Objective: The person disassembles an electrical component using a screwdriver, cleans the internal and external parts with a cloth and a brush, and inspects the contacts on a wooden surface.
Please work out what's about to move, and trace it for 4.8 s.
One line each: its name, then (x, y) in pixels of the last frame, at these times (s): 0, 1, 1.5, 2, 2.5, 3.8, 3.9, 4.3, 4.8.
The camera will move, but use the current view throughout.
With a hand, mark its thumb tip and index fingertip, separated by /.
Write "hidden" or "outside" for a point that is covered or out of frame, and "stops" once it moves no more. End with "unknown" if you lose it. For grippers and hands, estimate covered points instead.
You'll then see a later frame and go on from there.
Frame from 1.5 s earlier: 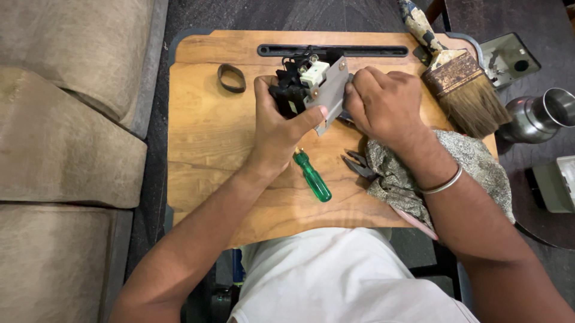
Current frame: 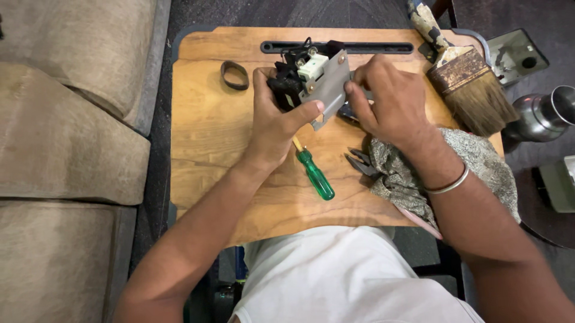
black contactor with grey metal base plate: (311, 83) (303, 84) (296, 85) (314, 78) (317, 80) (305, 72) (303, 72) (304, 73) (308, 77)
grey patterned cloth: (449, 178) (449, 178) (440, 171) (443, 171) (524, 194) (416, 191) stops
small black rectangular contact block: (349, 113) (349, 113) (349, 113) (349, 113) (349, 113) (417, 72) (412, 86) (408, 89) hidden
left hand: (319, 105)/(288, 75) (311, 106)/(276, 76) (302, 114)/(270, 81) (316, 105)/(287, 76) (320, 106)/(291, 78) (308, 96)/(278, 69) (306, 96)/(278, 69) (307, 97)/(279, 67) (302, 105)/(280, 66)
right hand: (349, 83)/(360, 81) (435, 69)/(437, 73) (402, 162)/(410, 163) (491, 185)/(491, 188) (509, 151)/(516, 159) (420, 96)/(426, 67) (421, 103)/(427, 81) (405, 115)/(422, 85) (374, 104)/(365, 101)

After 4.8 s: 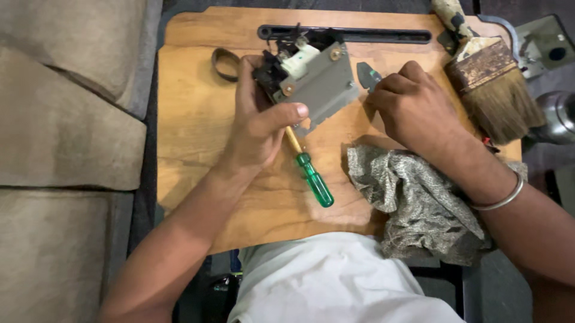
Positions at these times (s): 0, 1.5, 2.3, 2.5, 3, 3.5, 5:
black contactor with grey metal base plate: (307, 77) (279, 57) (271, 56) (275, 57) (286, 63) (280, 60) (257, 36)
green-handled screwdriver: (305, 165) (305, 165) (305, 165) (305, 165) (305, 165) (305, 165) (296, 147)
left hand: (299, 110)/(276, 62) (312, 91)/(264, 69) (309, 86)/(257, 73) (312, 86)/(258, 73) (319, 87)/(268, 75) (315, 80)/(269, 66) (254, 43)/(231, 29)
right hand: (381, 104)/(371, 101) (321, 78)/(343, 80) (314, 71)/(337, 66) (316, 68)/(342, 65) (321, 60)/(343, 61) (319, 71)/(326, 66) (324, 180)/(295, 177)

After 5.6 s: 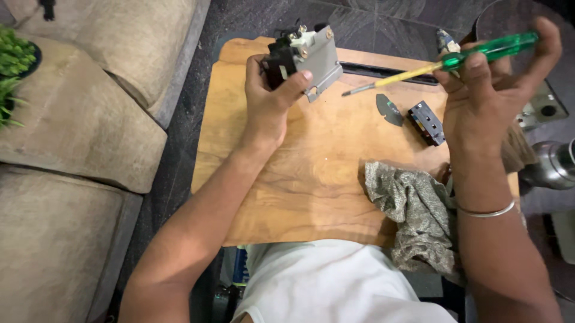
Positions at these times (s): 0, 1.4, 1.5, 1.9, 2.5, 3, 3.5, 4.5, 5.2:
black contactor with grey metal base plate: (302, 61) (285, 60) (281, 58) (290, 62) (287, 59) (289, 65) (285, 61) stops
green-handled screwdriver: (445, 64) (404, 73) (398, 69) (406, 78) (394, 77) stops
left hand: (306, 74)/(282, 61) (315, 80)/(274, 64) (311, 76)/(270, 61) (317, 82)/(275, 65) (310, 80)/(272, 63) (316, 82)/(276, 64) (310, 80)/(272, 63) (306, 79)/(268, 64) (305, 80)/(268, 64)
right hand: (469, 66)/(528, 33) (463, 64)/(460, 59) (464, 65)/(457, 49) (491, 66)/(459, 73) (472, 69)/(453, 77) (470, 69)/(457, 79) (475, 75)/(450, 83) (471, 76)/(449, 79) (463, 76)/(449, 75)

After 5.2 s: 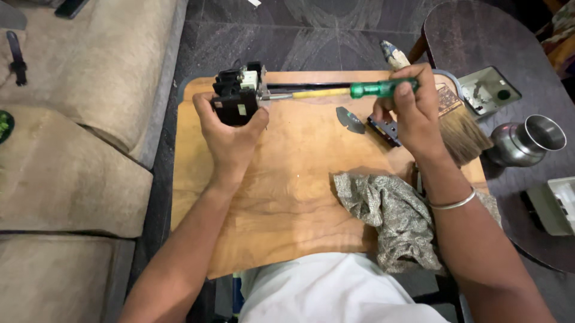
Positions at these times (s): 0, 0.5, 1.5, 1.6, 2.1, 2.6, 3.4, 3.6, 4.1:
green-handled screwdriver: (345, 91) (342, 96) (341, 100) (344, 101) (343, 100) (346, 99) (346, 90) (343, 98) (340, 111)
right hand: (405, 83)/(395, 82) (393, 88)/(387, 96) (397, 80)/(382, 96) (409, 75)/(385, 95) (395, 80)/(390, 105) (408, 77)/(395, 102) (397, 82)/(393, 79) (391, 83)/(392, 103) (351, 119)/(366, 110)

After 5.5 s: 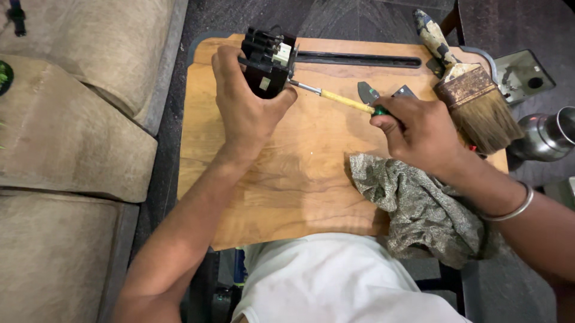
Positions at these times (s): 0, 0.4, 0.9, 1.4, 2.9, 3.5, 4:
black contactor with grey metal base plate: (269, 63) (267, 56) (270, 60) (273, 66) (272, 68) (266, 59) (258, 58)
green-handled screwdriver: (363, 107) (362, 103) (389, 75) (388, 75) (389, 71) (383, 76) (393, 89)
left hand: (289, 85)/(247, 54) (288, 81)/(244, 53) (290, 80)/(242, 28) (288, 80)/(261, 43) (290, 82)/(264, 46) (288, 83)/(251, 35) (266, 64)/(241, 36)
right hand: (373, 117)/(377, 104) (376, 116)/(378, 104) (400, 89)/(411, 76) (395, 86)/(407, 72) (401, 83)/(419, 60) (397, 87)/(405, 83) (402, 99)/(413, 86)

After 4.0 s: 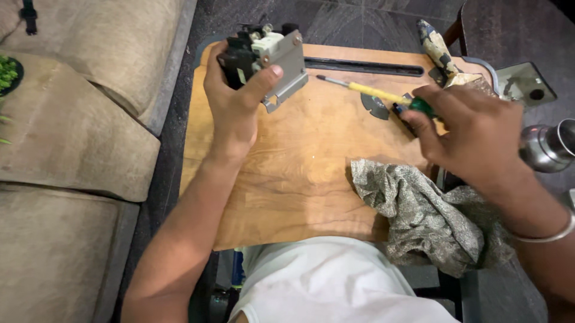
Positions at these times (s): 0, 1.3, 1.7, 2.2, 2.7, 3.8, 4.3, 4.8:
black contactor with grey metal base plate: (266, 65) (264, 63) (262, 63) (263, 64) (251, 57) (260, 61) (257, 58) (260, 61)
green-handled screwdriver: (397, 98) (370, 102) (376, 89) (366, 103) (368, 104) (357, 114) (359, 114) (354, 116)
left hand: (274, 71)/(251, 43) (287, 82)/(253, 40) (287, 78)/(249, 39) (287, 80)/(254, 43) (270, 65)/(238, 41) (287, 69)/(250, 45) (283, 67)/(253, 45) (286, 67)/(255, 46)
right hand: (406, 109)/(416, 95) (385, 114)/(391, 116) (385, 100)/(397, 88) (375, 113)/(386, 103) (382, 116)/(394, 102) (369, 115)/(386, 110) (374, 126)/(383, 117) (381, 111)/(389, 112)

